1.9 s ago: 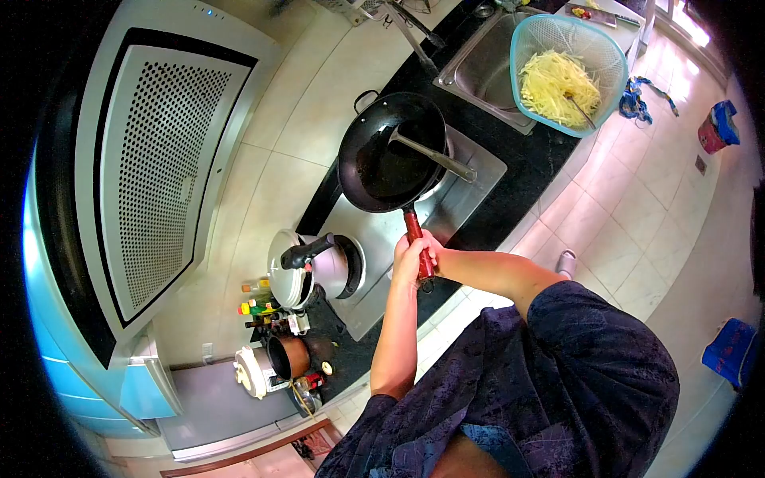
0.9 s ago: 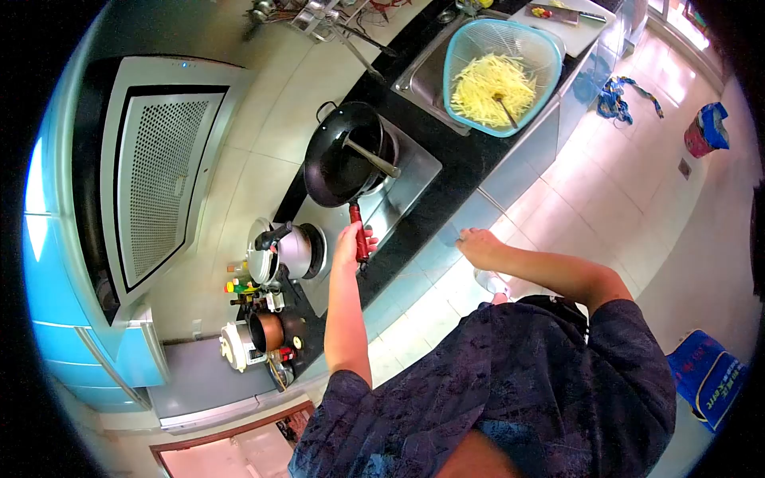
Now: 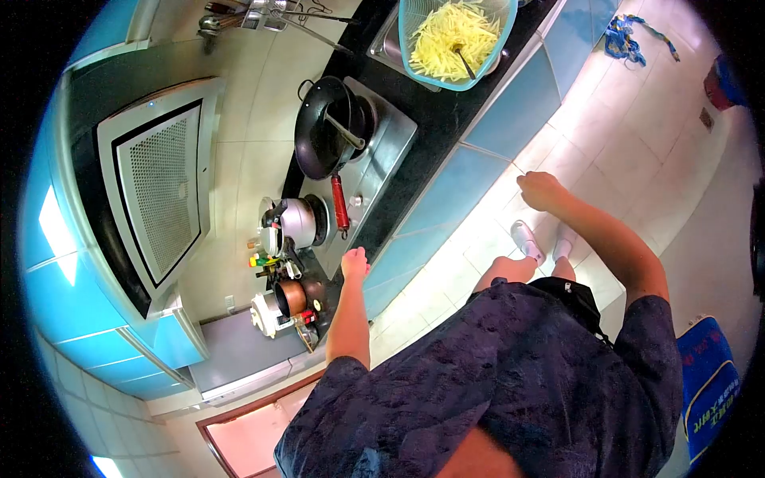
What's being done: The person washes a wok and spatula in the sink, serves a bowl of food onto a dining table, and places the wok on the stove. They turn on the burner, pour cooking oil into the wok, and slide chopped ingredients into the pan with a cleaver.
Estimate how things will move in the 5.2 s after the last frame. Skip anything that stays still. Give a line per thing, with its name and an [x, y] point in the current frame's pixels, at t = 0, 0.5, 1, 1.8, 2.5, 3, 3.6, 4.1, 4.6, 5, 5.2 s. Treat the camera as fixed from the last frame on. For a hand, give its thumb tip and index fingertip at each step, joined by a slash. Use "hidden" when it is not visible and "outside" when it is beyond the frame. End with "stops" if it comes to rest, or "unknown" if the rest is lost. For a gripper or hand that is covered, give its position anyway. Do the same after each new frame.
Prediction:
left hand: [360, 248]/[365, 256] [408, 255]/[408, 260] [454, 293]/[456, 300] [493, 346]/[492, 349] [501, 339]/[505, 340] [500, 351]/[504, 352] [492, 345]/[499, 345] [495, 319]/[501, 321] [512, 250]/[518, 258] [514, 283]/[518, 288] [514, 274]/[519, 279]
right hand: [527, 192]/[527, 188] [540, 223]/[541, 220] [564, 204]/[568, 200] [521, 258]/[537, 247] [526, 247]/[544, 231] [565, 236]/[580, 226] [587, 236]/[591, 229] [622, 200]/[624, 198] [644, 156]/[644, 152] [624, 159]/[628, 161] [627, 159]/[633, 164]

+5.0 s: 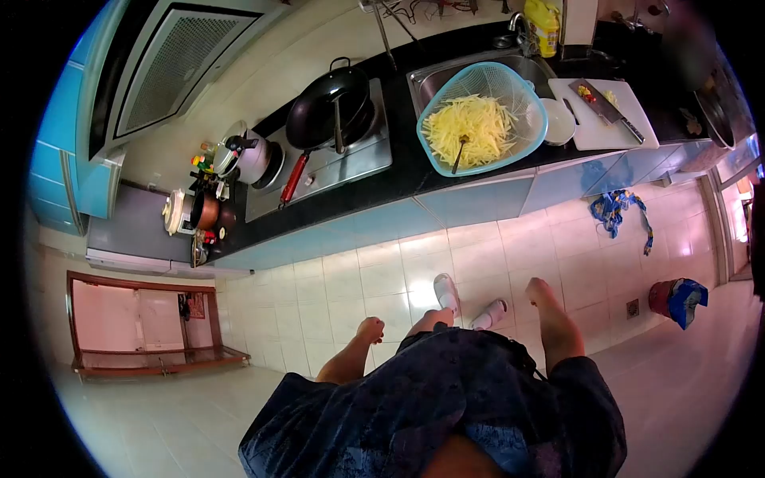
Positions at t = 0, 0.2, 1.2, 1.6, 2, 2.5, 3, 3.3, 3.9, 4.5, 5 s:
metal spatula: [337, 123] [337, 123] [337, 123] [331, 114] [339, 83] [322, 117] [338, 100] [321, 105] [323, 107] [339, 99] [345, 103]
left hand: [383, 322]/[383, 328] [387, 316]/[388, 322] [366, 299]/[369, 304] [359, 291]/[363, 295] [361, 289]/[365, 294] [365, 291]/[370, 296] [365, 297]/[370, 301] [364, 294]/[369, 298] [362, 292]/[368, 297] [361, 307]/[365, 312] [364, 304]/[368, 309]
right hand: [529, 293]/[531, 297] [532, 295]/[534, 301] [385, 197]/[389, 185] [338, 144]/[342, 121] [349, 79]/[353, 74] [334, 106]/[337, 102] [349, 85]/[356, 80] [341, 89]/[340, 85] [347, 91]/[339, 90] [373, 91]/[353, 85] [380, 105]/[370, 92]

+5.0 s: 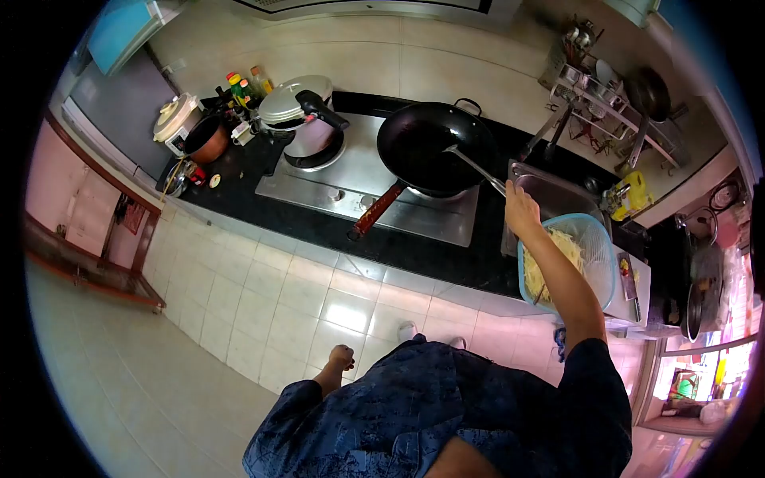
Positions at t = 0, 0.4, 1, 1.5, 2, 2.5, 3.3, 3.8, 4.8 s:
metal spatula: [477, 168] [479, 172] [488, 181] [488, 181] [483, 178] [506, 197] [508, 209] [500, 204] [470, 192]
left hand: [351, 350]/[353, 355] [352, 345]/[355, 350] [377, 354]/[372, 362] [410, 375]/[404, 381] [391, 419]/[390, 428] [383, 372]/[378, 378] [380, 371]/[376, 374] [381, 369]/[377, 376] [386, 384]/[380, 393]
right hand: [512, 200]/[510, 180] [506, 206]/[512, 187] [540, 258]/[546, 240] [529, 223]/[538, 204] [497, 203]/[504, 202] [527, 233]/[530, 223] [531, 246]/[537, 235] [522, 233]/[528, 233] [491, 233]/[492, 222]

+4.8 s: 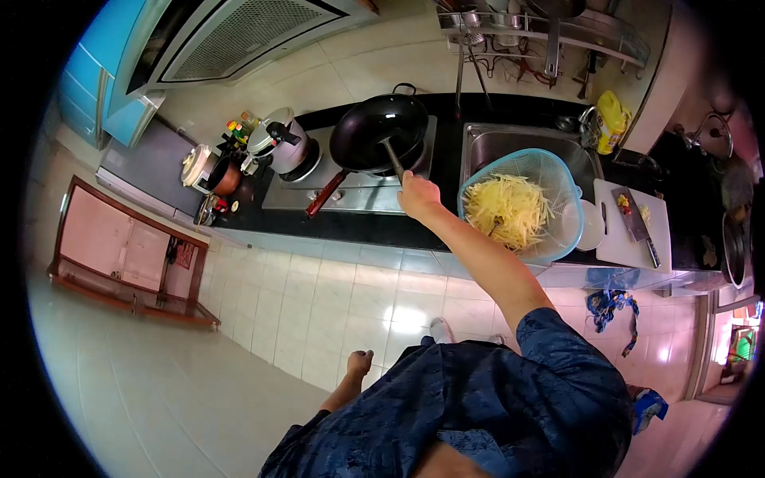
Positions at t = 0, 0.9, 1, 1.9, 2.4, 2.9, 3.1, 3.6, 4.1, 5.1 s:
metal spatula: [394, 161] [393, 163] [393, 163] [393, 163] [393, 163] [356, 164] [329, 166] [335, 159] stops
steel cleaver: [633, 220] [633, 220] [633, 220] [641, 200] [522, 139] [455, 123] [447, 126] [430, 131] [422, 139] [455, 137]
chopped red chili and ginger: [624, 204] [624, 204] [624, 204] [632, 184] [503, 125] [438, 111] [430, 118] [416, 126] [405, 133] [385, 147]
left hand: [371, 352]/[369, 363] [405, 332]/[400, 342] [408, 333]/[402, 342] [396, 345]/[393, 348] [367, 217]/[376, 222] [341, 188]/[340, 192] [305, 180]/[303, 182] [311, 179]/[306, 182] [403, 126]/[399, 126] [351, 120]/[351, 117]
right hand: [407, 190]/[410, 181] [626, 212]/[626, 211] [638, 226]/[642, 220] [658, 242]/[661, 232] [562, 176]/[563, 160] [486, 148]/[489, 135] [477, 147]/[482, 134] [459, 143]/[464, 129] [444, 143]/[448, 129] [487, 161]/[493, 147]

